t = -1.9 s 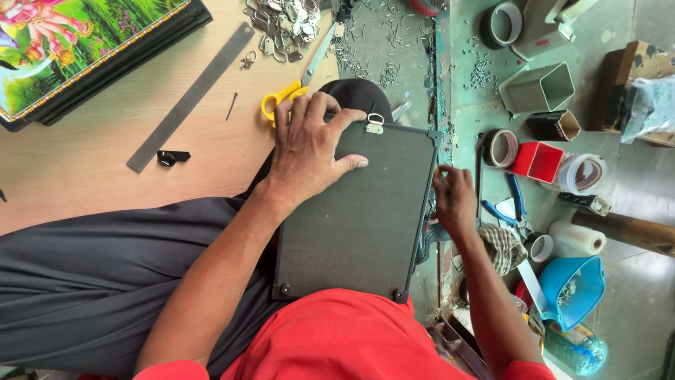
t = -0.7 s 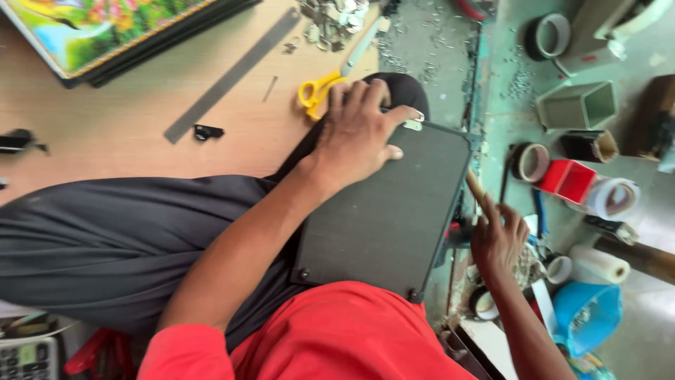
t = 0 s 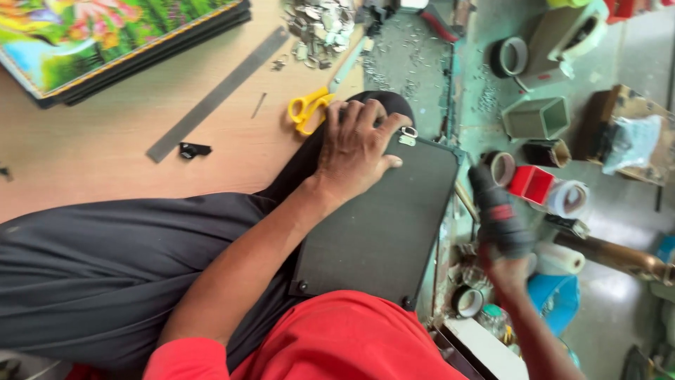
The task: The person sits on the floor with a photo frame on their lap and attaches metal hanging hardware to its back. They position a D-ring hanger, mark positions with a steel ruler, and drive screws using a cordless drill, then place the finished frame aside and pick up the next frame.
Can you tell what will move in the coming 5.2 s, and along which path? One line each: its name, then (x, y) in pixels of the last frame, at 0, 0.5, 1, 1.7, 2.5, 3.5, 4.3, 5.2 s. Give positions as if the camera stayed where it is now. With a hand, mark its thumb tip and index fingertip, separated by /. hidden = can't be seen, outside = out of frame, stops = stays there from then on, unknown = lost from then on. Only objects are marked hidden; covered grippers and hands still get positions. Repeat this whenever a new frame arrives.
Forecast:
black photo frame with blue deity picture: (378, 216) (372, 217) (371, 217) (367, 219) (376, 153) (392, 146) (400, 138) (360, 108)
cordless drill: (498, 211) (491, 156) (477, 150) (472, 150) (435, 285) (436, 300) stops
checkered cloth: (471, 269) (471, 269) (471, 269) (471, 269) (471, 269) (387, 194) (478, 163) (304, 157)
left hand: (398, 164)/(404, 121) (400, 162)/(408, 132) (395, 162)/(404, 125) (392, 162)/(401, 114) (339, 84)/(306, 90) (308, 108)/(329, 92) (327, 135)/(329, 99) (228, 92)/(268, 65)
right hand: (484, 240)/(486, 234) (495, 189)/(491, 161) (490, 185)/(485, 158) (486, 182)/(490, 161) (456, 297)/(459, 274) (355, 224)/(361, 174) (508, 139)/(491, 132) (280, 187)/(286, 106)

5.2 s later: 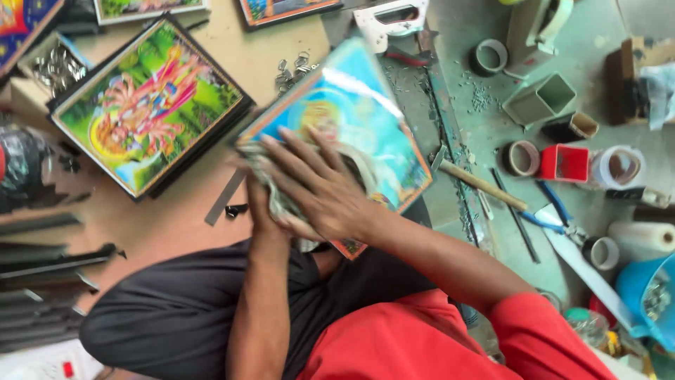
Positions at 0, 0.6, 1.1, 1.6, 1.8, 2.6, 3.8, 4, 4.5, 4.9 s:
black photo frame with blue deity picture: (337, 146) (334, 149) (335, 128) (343, 87) (343, 19) outside outside outside stops
black photo frame with green deity picture: (146, 106) (146, 106) (146, 106) (146, 106) (146, 106) (146, 106) (146, 106) (102, 41) (20, 38) (323, 182)
checkered cloth: (301, 190) (411, 132) (364, 229) (449, 187) stops
left hand: (242, 160)/(267, 137) (262, 151)/(266, 133) (258, 139)/(259, 117) (203, 84)/(220, 68) (188, 15)/outside outside outside (107, 102)/(57, 87) (35, 142)/(43, 138) (218, 165)/(210, 143)
right hand: (282, 213)/(270, 158) (395, 124)/(402, 111) (352, 265)/(337, 233) (397, 198)/(394, 159) (368, 126)/(364, 94) outside outside (214, 45)/(215, 30) (191, 51)/(194, 9) (384, 151)/(370, 135)

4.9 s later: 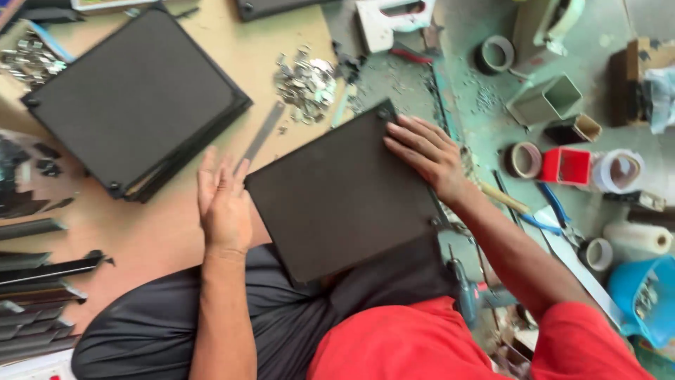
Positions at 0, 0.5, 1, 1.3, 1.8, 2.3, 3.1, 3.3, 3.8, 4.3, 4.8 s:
black photo frame with green deity picture: (343, 195) (375, 218) (385, 232) stops
checkered cloth: (459, 195) (459, 195) (459, 195) (459, 195) (472, 195) (513, 270) (486, 256) stops
steel ruler: (262, 137) (262, 137) (262, 137) (262, 137) (273, 141) (281, 153) (421, 180) (397, 180) (396, 175) stops
left hand: (225, 173)/(213, 147) (298, 180)/(270, 157) (336, 160)/(335, 143) (325, 190)/(318, 159) (266, 180)/(242, 170) (260, 185)/(249, 176) (372, 181)/(370, 170) (308, 189)/(290, 180) (319, 186)/(312, 186) (326, 181)/(312, 184) (340, 181)/(308, 181)
right hand: (399, 157)/(386, 140) (421, 279)/(409, 269) (408, 241)/(423, 197) (413, 244)/(416, 212) (481, 196)/(480, 172) (506, 257)/(493, 245) (471, 166)/(468, 163) (471, 163)/(470, 164) (467, 155)/(468, 157) (466, 150)/(467, 154) (462, 146)/(464, 142)

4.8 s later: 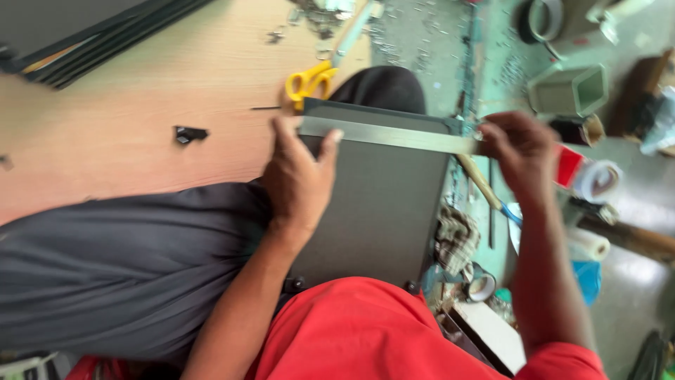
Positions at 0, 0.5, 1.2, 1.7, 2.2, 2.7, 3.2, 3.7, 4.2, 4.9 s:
steel ruler: (395, 137) (371, 131) (388, 137) (393, 138) (387, 137) (386, 136) (214, 101) (192, 83) (201, 87) (201, 87)
thin metal nail: (265, 108) (265, 108) (330, 112) (390, 116) (391, 125) (390, 121) hidden hidden hidden hidden
metal D-ring hanger: hidden hidden hidden hidden hidden hidden hidden hidden (351, 137) (381, 181)
left hand: (337, 132)/(297, 120) (324, 129)/(285, 115) (328, 133)/(288, 123) (336, 133)/(295, 124) (336, 134)/(296, 125) (335, 132)/(294, 125) (101, 126)/(92, 128) (95, 132)/(54, 135) (330, 149)/(317, 128) (383, 194)/(386, 186)
right hand: (487, 127)/(490, 124) (271, 103)/(263, 82) (392, 30)/(383, 18) (400, 125)/(402, 115) (393, 128)/(396, 124) (393, 124)/(397, 123) (417, 24)/(397, 18) (344, 7)/(354, 7) (369, 131)/(358, 135) (393, 188)/(383, 185)

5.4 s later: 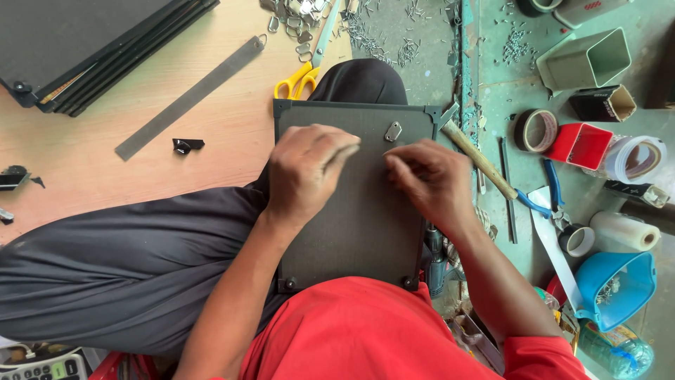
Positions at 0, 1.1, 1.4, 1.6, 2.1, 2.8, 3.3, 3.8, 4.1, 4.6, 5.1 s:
thin metal nail: hidden (400, 153) (383, 159) (379, 163) (384, 160) (386, 160) (383, 159) (388, 164) (395, 150) hidden hidden
metal D-ring hanger: (392, 132) (379, 175) (375, 179) (368, 183) (366, 175) (367, 173) (364, 170) (361, 172) (372, 162) (372, 115) (368, 115)
left hand: (355, 145)/(350, 140) (368, 180)/(370, 168) (366, 181)/(366, 169) (355, 174)/(351, 162) (364, 193)/(362, 159) (363, 185)/(356, 167) (359, 180)/(355, 168) (354, 177)/(348, 164) (358, 154)/(347, 132) (356, 116)/(353, 107) (363, 119)/(350, 111)
right hand: (391, 162)/(388, 155) (384, 162)/(384, 159) (380, 171)/(370, 165) (374, 180)/(367, 167) (372, 174)/(367, 161) (373, 175)/(370, 160) (374, 177)/(367, 160) (366, 179)/(367, 161) (375, 173)/(376, 163) (378, 115)/(383, 106) (382, 117)/(383, 103)

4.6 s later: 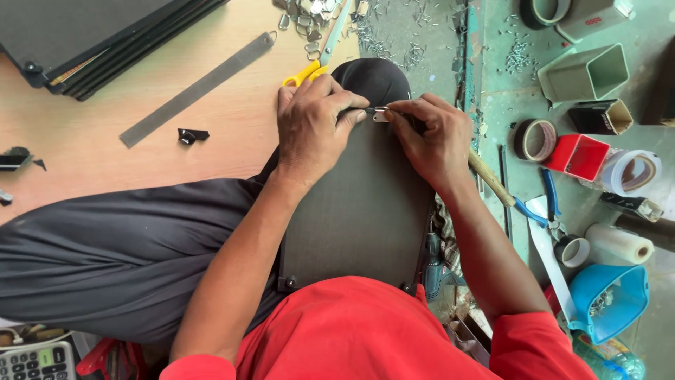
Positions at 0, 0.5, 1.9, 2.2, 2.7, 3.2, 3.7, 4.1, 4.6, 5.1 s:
wooden-handled hammer: (486, 175) (486, 175) (486, 175) (486, 175) (486, 175) (462, 147) (465, 143) (459, 144) (428, 144) (465, 181)
left hand: (365, 115)/(362, 105) (371, 118)/(359, 109) (371, 118)/(370, 107) (370, 117)/(371, 107) (381, 118)/(381, 111) (387, 117)/(386, 113) (383, 115)/(382, 114) (380, 117)/(382, 115) (383, 115)/(385, 114) (376, 119)/(375, 99)
right hand: (386, 114)/(392, 105) (390, 116)/(391, 102) (384, 118)/(383, 99) (385, 117)/(385, 99) (394, 115)/(383, 97) (462, 171)/(472, 133) (486, 160)/(497, 126) (463, 165)/(459, 132) (477, 180)/(466, 148) (451, 168)/(458, 151)

